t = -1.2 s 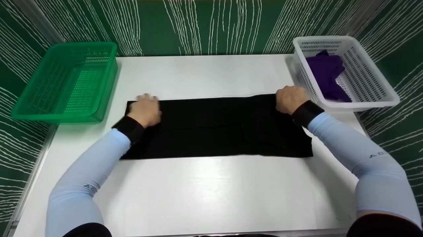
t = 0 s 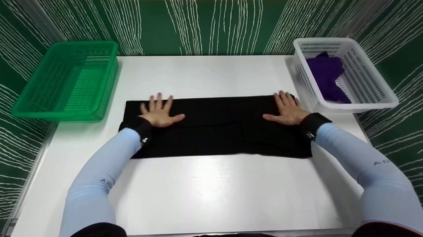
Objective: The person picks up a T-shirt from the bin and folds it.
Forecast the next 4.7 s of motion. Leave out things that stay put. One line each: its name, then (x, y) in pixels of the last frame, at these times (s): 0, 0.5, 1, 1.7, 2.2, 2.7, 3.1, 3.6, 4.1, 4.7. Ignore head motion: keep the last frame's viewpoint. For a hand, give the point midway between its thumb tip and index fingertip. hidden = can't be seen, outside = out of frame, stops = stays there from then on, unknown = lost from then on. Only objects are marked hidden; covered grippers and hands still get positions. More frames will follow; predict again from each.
black T-shirt: (217, 126) (217, 126) (211, 126) (210, 116) (209, 115) (218, 125) (222, 121) (222, 122) (223, 123) (223, 126)
left hand: (187, 104) (167, 104) (182, 123) (187, 121) (193, 129) (221, 152) (233, 150) (215, 190) (211, 193) (210, 190)
right hand: (277, 103) (289, 103) (261, 129) (254, 102) (242, 98) (230, 94) (226, 89) (245, 150) (261, 192) (268, 191)

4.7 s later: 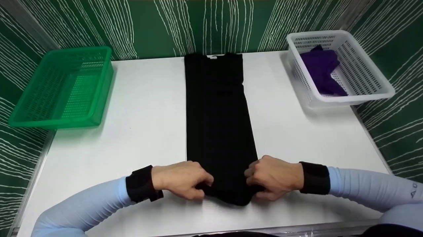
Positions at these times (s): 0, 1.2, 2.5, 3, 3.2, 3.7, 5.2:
black T-shirt: (219, 125) (217, 100) (216, 100) (217, 100) (217, 108) (220, 133) (217, 116)
left hand: (209, 189) (203, 93) (204, 132) (202, 138) (200, 152) (205, 163) (226, 115)
right hand: (268, 188) (247, 90) (257, 122) (258, 140) (263, 148) (275, 154) (219, 109)

